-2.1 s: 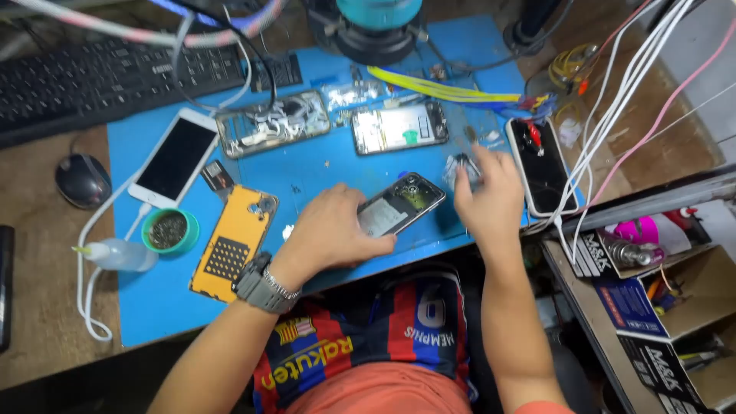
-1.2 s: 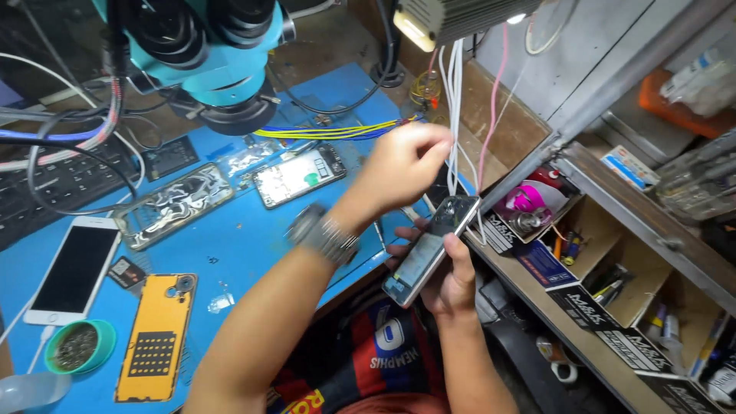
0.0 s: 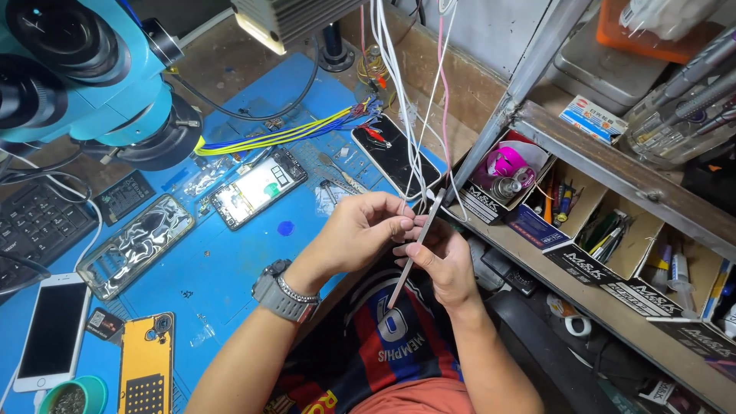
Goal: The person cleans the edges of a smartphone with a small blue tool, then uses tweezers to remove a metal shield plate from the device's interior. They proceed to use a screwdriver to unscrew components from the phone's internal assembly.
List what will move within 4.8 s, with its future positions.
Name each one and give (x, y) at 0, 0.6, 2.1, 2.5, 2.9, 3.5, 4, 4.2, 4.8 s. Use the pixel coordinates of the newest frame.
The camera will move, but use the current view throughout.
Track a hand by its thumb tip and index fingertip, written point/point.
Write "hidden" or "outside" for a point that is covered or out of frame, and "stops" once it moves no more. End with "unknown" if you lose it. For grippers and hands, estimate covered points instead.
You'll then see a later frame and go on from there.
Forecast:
black smartphone with back cover removed: (416, 247) (409, 245) (260, 299) stops
left hand: (415, 222)/(418, 219) (402, 214)/(406, 223) (205, 299)/(213, 295) (202, 297)/(209, 297) (208, 304)/(214, 304) (134, 367)/(128, 363) (128, 367)/(126, 360) (142, 367)/(150, 356) (136, 365)/(146, 354)
right hand: (411, 244)/(415, 220) (397, 243)/(411, 211) (238, 307)/(244, 271) (237, 303)/(238, 270) (245, 304)/(240, 271) stops

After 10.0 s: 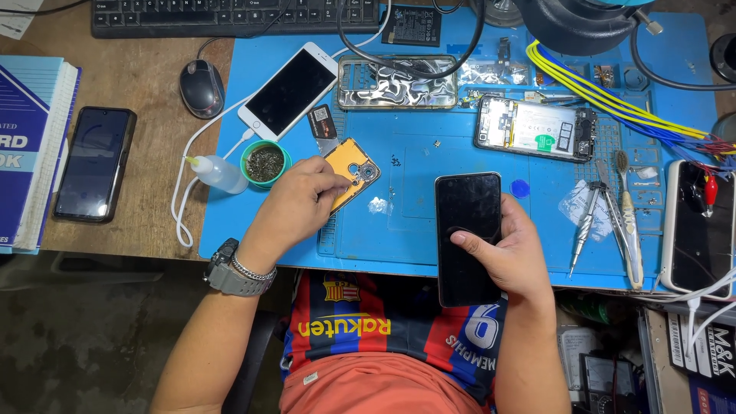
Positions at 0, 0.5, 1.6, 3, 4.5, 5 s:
black smartphone with back cover removed: (468, 239) (472, 239) (454, 305) (460, 280) (404, 237) (402, 242)
small blue pry pick: (519, 187) (519, 187) (519, 187) (519, 187) (469, 240) (450, 247)
left hand: (341, 184)/(348, 187) (333, 184)/(342, 175) (427, 269)/(444, 236) (421, 300)/(431, 271) (399, 246)/(396, 225) (424, 247)/(414, 234)
right hand: (452, 230)/(472, 196) (454, 228)/(472, 194) (449, 288)/(458, 257) (518, 255)/(529, 217) (475, 237)/(466, 232) (443, 236)/(444, 237)

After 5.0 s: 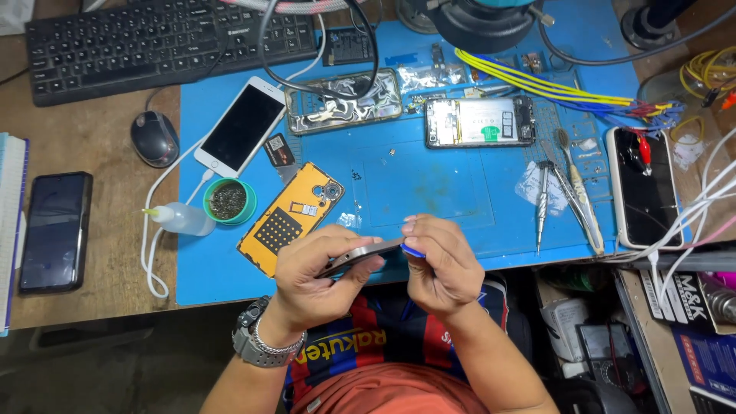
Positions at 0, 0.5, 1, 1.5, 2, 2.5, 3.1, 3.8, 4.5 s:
black smartphone with back cover removed: (362, 254) (389, 259) (408, 259) (431, 266) (455, 256) (459, 266) (469, 260) (474, 265) (474, 266)
small blue pry pick: (412, 250) (421, 262) (436, 266) (446, 273) (499, 270) (473, 265) (500, 275) (510, 278) (514, 277)
left hand: (383, 256)/(370, 245) (398, 262)/(404, 242) (415, 259)/(421, 245) (451, 266)/(438, 264) (463, 270)/(464, 263) (467, 266)/(463, 272) (466, 265)/(475, 261) (462, 268)/(478, 260) (465, 266)/(464, 272)
right hand: (401, 241)/(403, 242) (418, 258)/(415, 248) (438, 261)/(436, 251) (468, 285)/(455, 260) (499, 264)/(500, 257) (479, 259)/(477, 250) (501, 271)/(501, 263) (511, 271)/(508, 265) (513, 270)/(512, 268)

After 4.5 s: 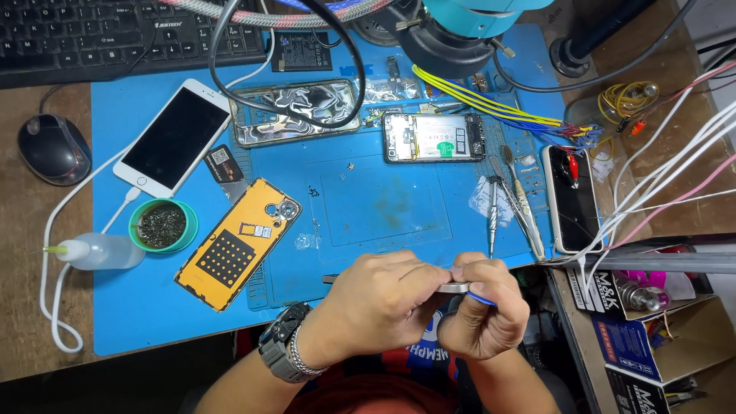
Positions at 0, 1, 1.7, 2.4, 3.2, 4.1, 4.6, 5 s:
black smartphone with back cover removed: (443, 289) (448, 294) (461, 298) (377, 272) (371, 301) (368, 296) (376, 301) (413, 283)
small blue pry pick: (481, 299) (479, 311) (454, 285) (434, 265) (390, 322) (412, 296) (399, 324) (412, 346)
left hand: (433, 288)/(433, 295) (431, 294)/(433, 302) (443, 308)/(461, 296) (364, 288)/(372, 282) (375, 306)/(364, 305) (378, 305)/(372, 297) (378, 309)/(369, 303) (393, 317)/(396, 317)
right hand: (479, 292)/(478, 290) (479, 306)/(483, 299) (477, 303)/(472, 303) (438, 260)/(427, 258) (396, 319)/(387, 306) (419, 289)/(412, 283) (406, 322)/(399, 308) (441, 356)/(414, 323)

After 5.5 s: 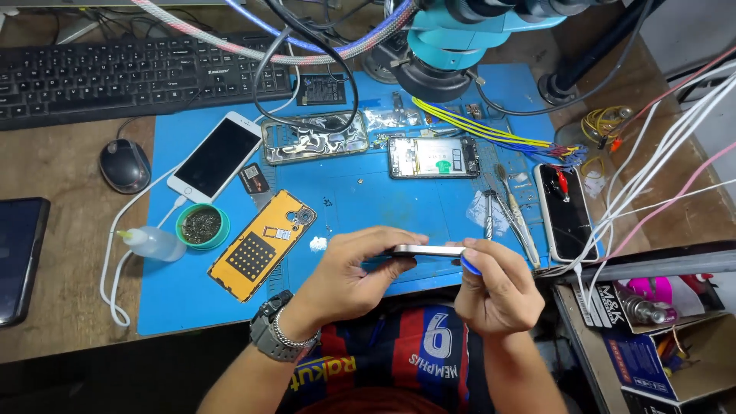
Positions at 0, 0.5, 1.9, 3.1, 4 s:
black smartphone with back cover removed: (420, 252) (425, 255) (393, 260) (364, 266) (418, 264)
small blue pry pick: (470, 266) (455, 266) (448, 267) (453, 234) (455, 235)
left hand: (417, 258)/(424, 246) (431, 258)/(440, 252) (356, 264)/(369, 255) (353, 297)/(335, 248) (431, 308)/(419, 275)
right hand: (465, 258)/(462, 252) (452, 268)/(449, 257) (457, 266)/(441, 259) (448, 239)/(451, 226) (425, 333)/(429, 299)

